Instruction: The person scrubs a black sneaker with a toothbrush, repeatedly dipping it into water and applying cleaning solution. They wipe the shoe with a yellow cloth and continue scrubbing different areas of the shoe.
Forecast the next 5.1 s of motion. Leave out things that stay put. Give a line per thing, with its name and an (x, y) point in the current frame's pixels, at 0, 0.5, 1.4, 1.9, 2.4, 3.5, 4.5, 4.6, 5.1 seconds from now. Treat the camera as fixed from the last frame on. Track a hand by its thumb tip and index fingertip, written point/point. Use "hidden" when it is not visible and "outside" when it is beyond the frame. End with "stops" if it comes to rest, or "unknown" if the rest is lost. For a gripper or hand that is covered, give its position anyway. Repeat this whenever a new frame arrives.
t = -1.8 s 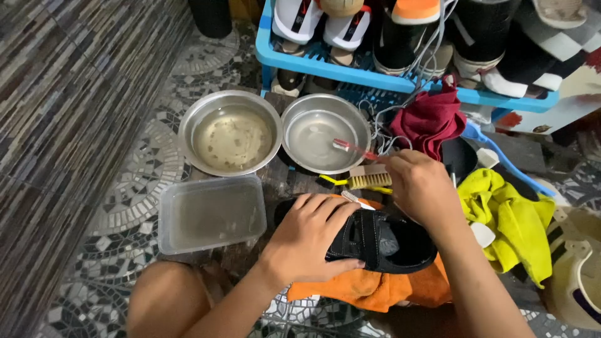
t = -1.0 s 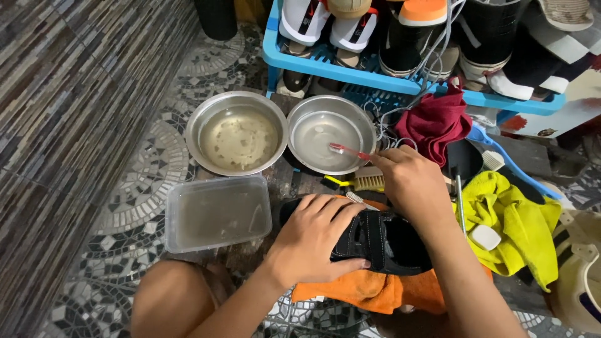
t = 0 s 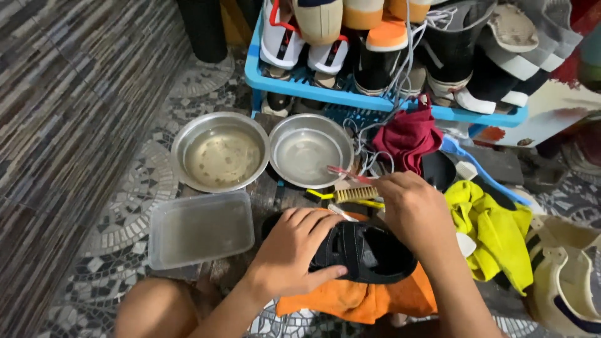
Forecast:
black sneaker: (340, 248) (340, 249) (339, 249) (347, 245) (329, 267) (341, 285) (339, 277) (338, 276) (336, 273)
red toothbrush: (362, 179) (372, 188) (445, 223) (460, 281) (455, 271) (425, 274) (390, 276) (376, 279) (404, 250)
left hand: (346, 268)/(343, 219) (345, 262)/(343, 219) (354, 274)/(353, 243) (353, 223)/(326, 212) (342, 230)/(338, 219) (357, 251)/(345, 268) (342, 234)/(344, 245) (342, 231)/(341, 246) (338, 229)/(320, 252)
right hand: (388, 192)/(377, 186) (397, 204)/(386, 198) (459, 236)/(453, 228) (487, 295)/(473, 291) (461, 273)/(456, 270) (435, 272)/(435, 276) (398, 267)/(399, 274) (381, 270)/(387, 280) (405, 252)/(403, 249)

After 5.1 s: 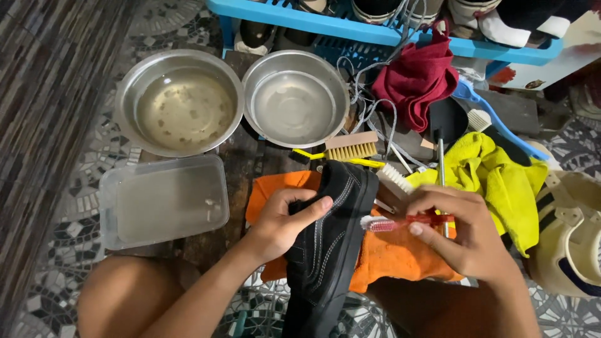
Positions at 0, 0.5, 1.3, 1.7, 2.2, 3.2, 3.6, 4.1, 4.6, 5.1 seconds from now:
red toothbrush: (408, 222) (378, 231) (383, 223) (393, 208) (371, 227) (382, 211) (391, 196) (390, 192) (374, 217) (392, 197)
left hand: (330, 199)/(309, 226) (321, 200)/(308, 225) (319, 197)/(304, 225) (322, 198)/(306, 224) (323, 198)/(296, 222) (323, 199)/(303, 225) (322, 198)/(296, 223) (325, 200)/(297, 223) (335, 202)/(299, 226) (330, 190)/(305, 222)
right hand: (408, 224)/(405, 220) (385, 237)/(389, 240) (391, 230)/(399, 235) (396, 219)/(408, 221) (376, 236)/(389, 239) (390, 212)/(398, 217) (399, 194)/(413, 195) (393, 190)/(408, 189) (374, 214)/(391, 214) (390, 198)/(406, 198)

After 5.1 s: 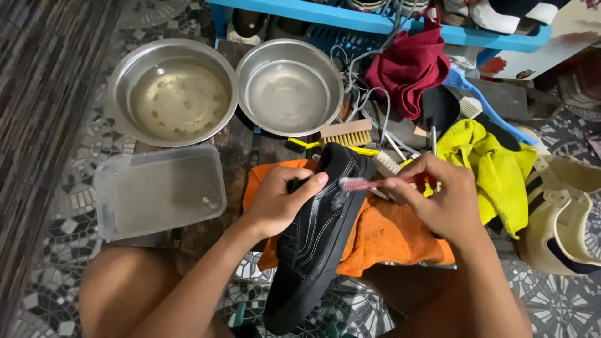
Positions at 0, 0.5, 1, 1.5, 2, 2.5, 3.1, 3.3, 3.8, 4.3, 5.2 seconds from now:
red toothbrush: (387, 183) (375, 196) (387, 194) (397, 186) (389, 191) (386, 197) (380, 206) (361, 226) (370, 218) (365, 216) (359, 224)
left hand: (326, 177)/(302, 208) (321, 183)/(311, 205) (325, 187)/(307, 211) (325, 189)/(316, 210) (324, 189)/(316, 204) (321, 187)/(309, 211) (323, 186)/(308, 213) (321, 187)/(307, 212) (320, 184)/(295, 210) (324, 181)/(292, 208) (329, 191)/(300, 214)
right hand: (385, 184)/(401, 184) (377, 200)/(392, 201) (388, 198)/(404, 200) (390, 188)/(405, 186) (386, 192)/(399, 191) (386, 201)/(399, 199) (377, 202)/(397, 205) (364, 226)/(376, 226) (373, 217)/(386, 222) (366, 218)/(376, 216) (362, 229)/(375, 224)

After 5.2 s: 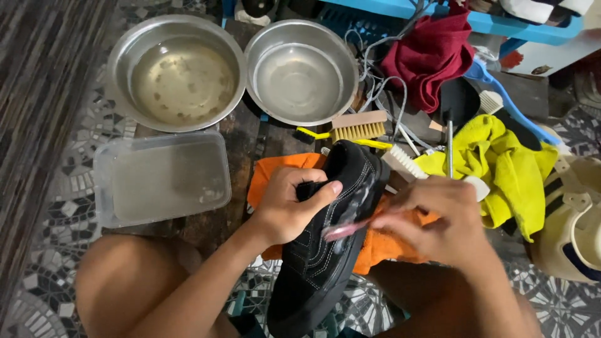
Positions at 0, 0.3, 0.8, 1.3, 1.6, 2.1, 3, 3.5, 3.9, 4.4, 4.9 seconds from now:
red toothbrush: (371, 222) (370, 216) (394, 190) (374, 217) (385, 202) (394, 194) (381, 214) (416, 173) (398, 198) (412, 176) (398, 198)
right hand: (374, 226)/(388, 222) (370, 221)/(391, 219) (392, 193)/(413, 186) (374, 224)/(400, 223) (386, 209)/(406, 207) (392, 199)/(422, 200) (384, 218)/(401, 218) (417, 177)/(437, 179) (399, 203)/(414, 204) (415, 176)/(437, 181) (401, 206)/(418, 206)

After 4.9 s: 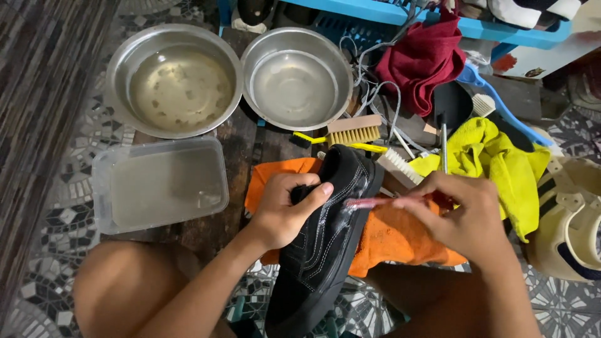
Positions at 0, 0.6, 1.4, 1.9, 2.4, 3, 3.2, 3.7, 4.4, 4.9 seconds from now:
red toothbrush: (393, 201) (380, 223) (383, 216) (366, 226) (364, 236) (366, 232) (380, 209) (364, 231) (373, 218) (353, 246)
right hand: (397, 209)/(414, 209) (378, 228)/(396, 224) (389, 216)/(407, 217) (359, 234)/(385, 216) (356, 246)/(383, 227) (355, 243)/(382, 223) (377, 217)/(402, 198) (357, 244)/(382, 221) (364, 229)/(400, 213) (342, 260)/(375, 239)

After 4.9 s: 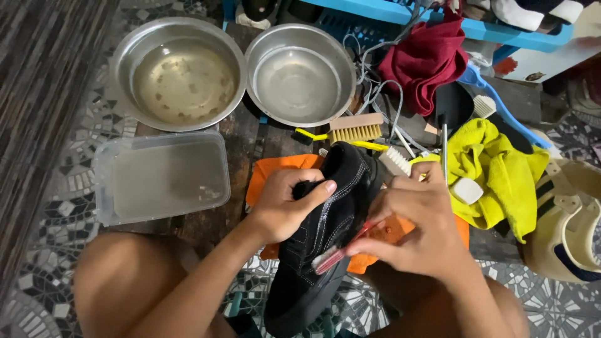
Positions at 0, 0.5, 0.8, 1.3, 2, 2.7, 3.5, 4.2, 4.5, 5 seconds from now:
red toothbrush: (353, 241) (388, 187) (386, 188) (367, 204) (382, 189) (405, 165) (393, 181) (398, 179) (370, 206) (371, 193)
left hand: (335, 184)/(302, 203) (336, 184)/(309, 211) (334, 184)/(301, 207) (334, 185)/(325, 208) (335, 182)/(328, 203) (332, 182)/(314, 207) (329, 184)/(306, 207) stops
right hand: (342, 255)/(375, 235) (380, 196)/(409, 184) (375, 196)/(404, 187) (357, 217)/(390, 199) (373, 190)/(398, 178) (391, 167)/(418, 161) (387, 187)/(414, 180) (394, 182)/(421, 181) (358, 215)/(389, 202) (368, 203)/(393, 187)

